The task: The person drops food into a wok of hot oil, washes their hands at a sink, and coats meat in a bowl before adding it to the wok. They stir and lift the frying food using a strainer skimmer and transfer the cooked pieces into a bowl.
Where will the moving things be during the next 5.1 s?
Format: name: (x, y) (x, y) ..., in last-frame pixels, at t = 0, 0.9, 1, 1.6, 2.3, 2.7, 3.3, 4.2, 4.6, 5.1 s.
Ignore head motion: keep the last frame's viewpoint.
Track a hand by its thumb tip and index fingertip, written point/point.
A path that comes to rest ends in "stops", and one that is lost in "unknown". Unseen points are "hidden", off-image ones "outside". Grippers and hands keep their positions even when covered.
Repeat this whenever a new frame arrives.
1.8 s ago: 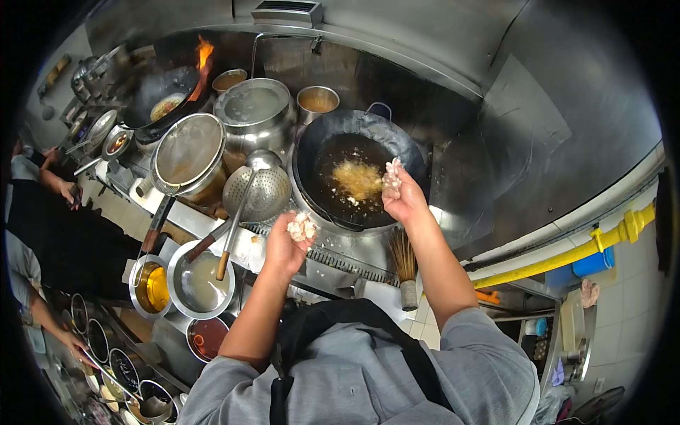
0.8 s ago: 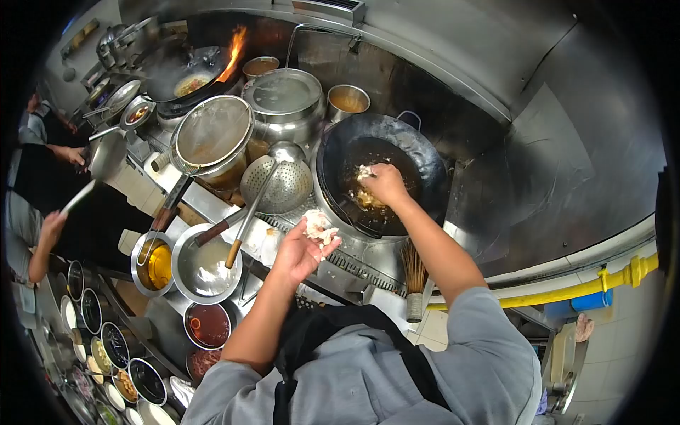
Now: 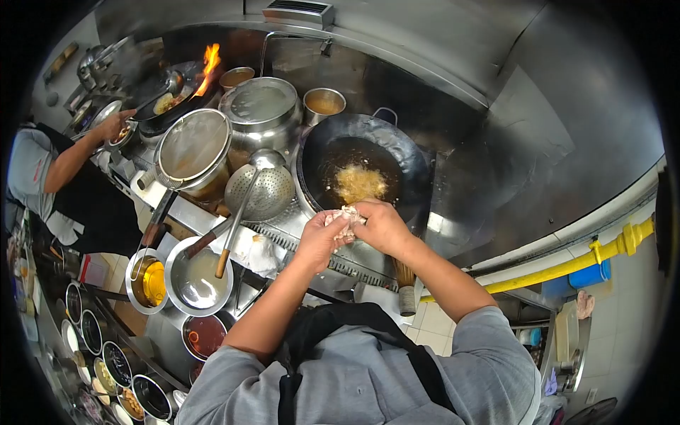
flour-coated meat pieces: (345, 222) (341, 233) (328, 230) (304, 243) (300, 221) (326, 198) (325, 180) (361, 186) stops
left hand: (344, 218)/(345, 215) (342, 232)/(342, 216) (329, 226)/(332, 212) (296, 211)/(298, 227) (299, 222)/(302, 215) (325, 192)/(330, 191) (327, 152)/(330, 163) (332, 144)/(343, 140) (417, 220)/(403, 229) (510, 318)/(504, 326)
right hand: (358, 222)/(352, 211) (358, 232)/(348, 223) (371, 201)/(364, 194) (354, 154)/(354, 166) (330, 173)/(328, 162) (366, 185)/(360, 178) (397, 155)/(393, 162) (418, 202)/(422, 196) (486, 368)/(486, 365) (502, 412)/(503, 410)

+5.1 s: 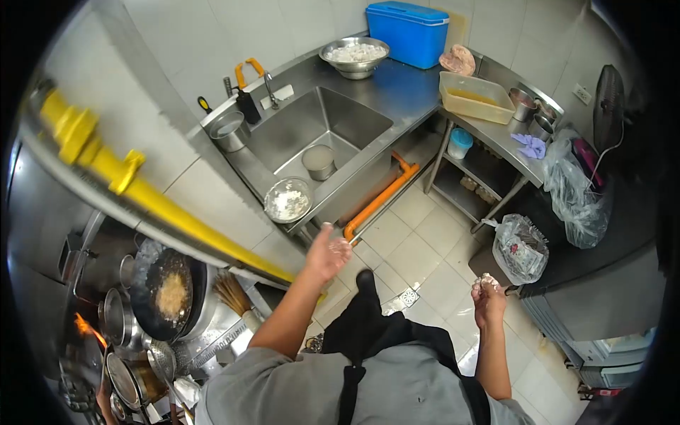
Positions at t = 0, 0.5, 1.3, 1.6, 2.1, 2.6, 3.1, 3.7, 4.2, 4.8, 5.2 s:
small steel bowl with flour residue: (288, 200) (304, 138) (318, 156) stops
left hand: (331, 226)/(342, 236) (309, 149)/(314, 152) (286, 84)/(285, 81) (283, 114)/(285, 112) (276, 118)/(283, 114) (277, 119)/(282, 117) (286, 116)/(289, 119) (276, 120)/(284, 114) (275, 127)/(280, 120) (298, 117)/(291, 107) (330, 144)/(317, 149)
right hand: (486, 280)/(485, 275) (451, 157)/(450, 156) (329, 97)/(327, 98) (281, 119)/(280, 123) (281, 123)/(280, 128) (277, 112)/(278, 115) (292, 126)/(284, 126) (285, 116)/(283, 119) (285, 122)/(282, 123) (286, 108)/(279, 110) (285, 101)/(279, 98)

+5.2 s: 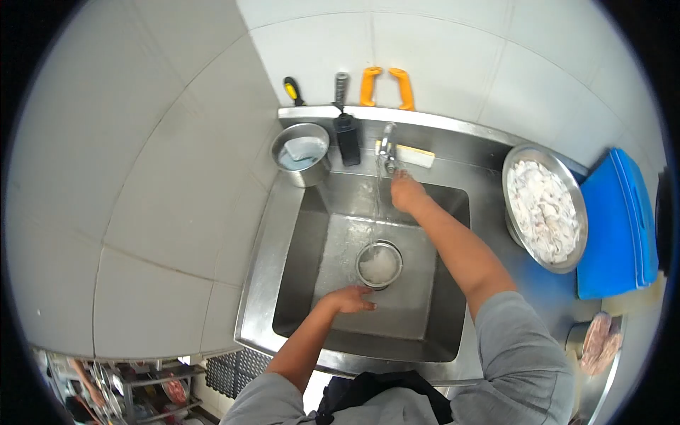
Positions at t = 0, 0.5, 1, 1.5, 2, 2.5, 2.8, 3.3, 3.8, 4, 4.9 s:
chrome sink faucet: (389, 150) (379, 163) (379, 163) hidden hidden hidden hidden hidden hidden hidden hidden
fine mesh skimmer with metal handle: hidden hidden (93, 251) (93, 251) (93, 251) (93, 251) (93, 251) (93, 251) (93, 251) (93, 251) (96, 173)
left hand: (365, 309)/(359, 288) (317, 346)/(312, 321) outside/(256, 420) (199, 420)/(199, 415) (154, 348)/(160, 346) (154, 340)/(160, 342) (149, 366)/(160, 368) (156, 382)/(161, 385) (162, 381)/(164, 385) (112, 329)/(120, 329) (76, 305)/(81, 307)
right hand: (396, 183)/(395, 168) (403, 303)/(409, 290) (255, 404)/(246, 390) (168, 358)/(173, 345) (151, 354)/(153, 357) (152, 341)/(159, 346) (216, 392)/(227, 391) (223, 423)/(234, 421) (225, 403)/(236, 404) (127, 339)/(130, 336) (94, 267)/(93, 255)

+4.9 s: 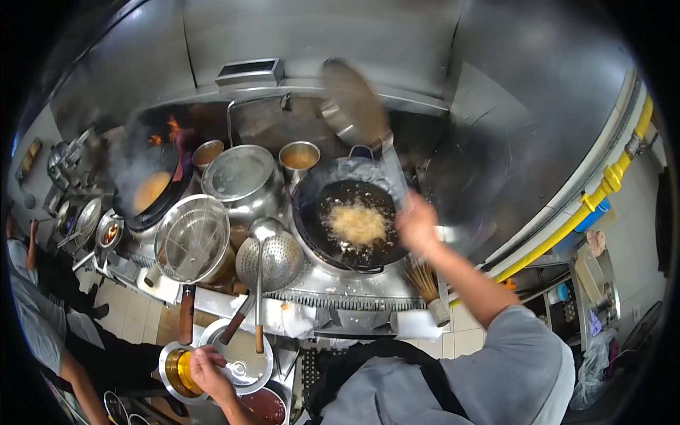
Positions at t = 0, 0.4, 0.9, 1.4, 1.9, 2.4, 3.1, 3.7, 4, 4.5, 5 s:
fine mesh skimmer with metal handle: (354, 101) (423, 87) (428, 96) (432, 89) (430, 80) (423, 91) (415, 102) (371, 187) (352, 191) (406, 209) (382, 220)
left hand: (194, 349)/(211, 349) (241, 326)/(257, 327) (256, 320)/(273, 323) (291, 298)/(302, 304) (299, 304)/(307, 308) (303, 306)/(312, 311) (311, 307)/(318, 312) (307, 330)/(310, 334) (313, 328)/(315, 332) (320, 325)/(324, 329) (306, 331)/(310, 333)
right hand: (399, 214)/(395, 196) (472, 141)/(471, 128) (481, 148)/(477, 142) (489, 208)/(482, 199) (473, 148)/(472, 134) (473, 157)/(470, 142) (479, 235)/(472, 229) (405, 243)/(407, 242) (403, 247)/(402, 245) (446, 273)/(443, 273) (452, 276)/(449, 276)

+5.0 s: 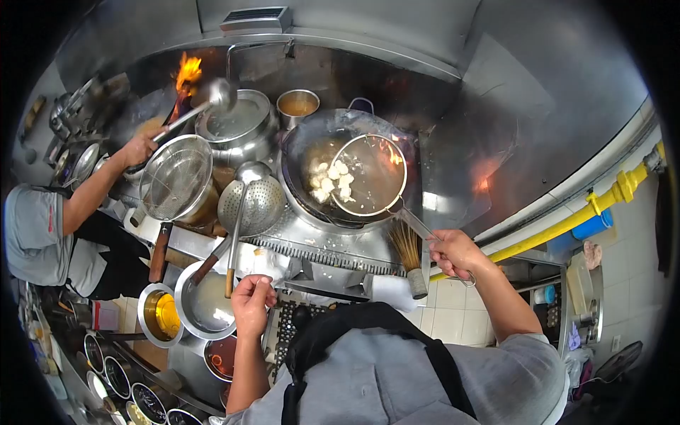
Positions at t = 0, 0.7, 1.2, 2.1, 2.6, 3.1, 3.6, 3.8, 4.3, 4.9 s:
flour-coated meat pieces: (330, 181) (330, 181) (330, 181) (330, 181) (330, 181) (330, 181) (330, 181) (330, 181) (326, 162) (352, 176)
fine mesh skimmer with metal handle: (368, 174) (386, 134) (369, 133) (335, 160) (345, 174) (360, 155) (440, 122) (407, 124) (344, 160) (369, 150)
left hand: (265, 278)/(269, 281) (302, 278)/(303, 281) (284, 283)/(287, 286) (281, 285)/(286, 287) (276, 280)/(280, 283) (295, 277)/(297, 279) (294, 278)/(297, 282) (288, 276)/(291, 279) (297, 277)/(300, 278) (304, 320)/(295, 326)
right hand: (432, 245)/(429, 245) (419, 197)/(417, 194) (410, 202)/(408, 197) (389, 235)/(386, 231) (392, 241)/(391, 240) (422, 233)/(414, 231) (456, 200)/(456, 193) (435, 203)/(432, 195) (376, 223)/(375, 222) (432, 241)/(427, 225)

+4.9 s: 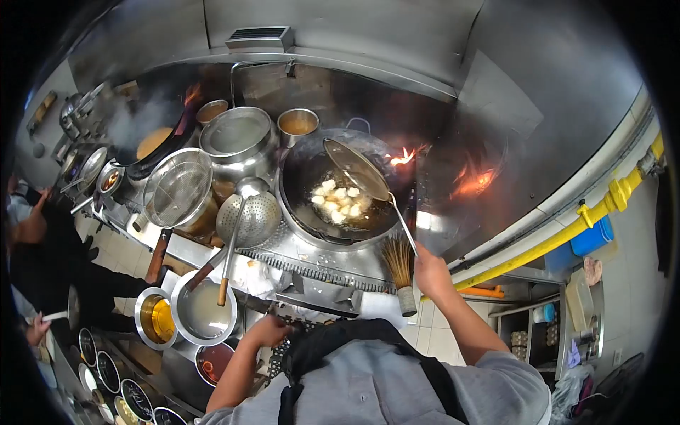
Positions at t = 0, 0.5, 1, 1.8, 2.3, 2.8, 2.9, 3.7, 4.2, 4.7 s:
flour-coated meat pieces: (340, 201) (340, 201) (340, 201) (340, 201) (304, 184) (340, 196) (340, 196) (340, 196) (340, 196) hidden
fine mesh skimmer with metal handle: (357, 169) (383, 167) (389, 177) (392, 166) (330, 175) (375, 154) (394, 154) (397, 167) (358, 149) (189, 196)
wire strainer with wooden handle: (177, 188) (177, 188) (177, 188) (177, 188) (177, 188) (177, 188) (179, 184) (337, 191) (328, 198) (319, 229)
left hand: (291, 330)/(282, 336) (272, 358)/(274, 366) (266, 356)/(268, 361) (264, 346)/(266, 352) (207, 294)/(208, 292) (150, 249)/(163, 255) (162, 245)/(177, 251) (278, 227)/(285, 204) (259, 249)/(264, 229) (250, 401)/(224, 395)
right hand: (416, 257)/(413, 242) (416, 247)/(415, 237) (419, 258)/(419, 255) (416, 232)/(415, 224) (377, 245)/(375, 243) (424, 238)/(421, 228) (428, 229)/(426, 219) (415, 249)/(413, 241) (385, 230)/(380, 226) (246, 246)/(242, 240)

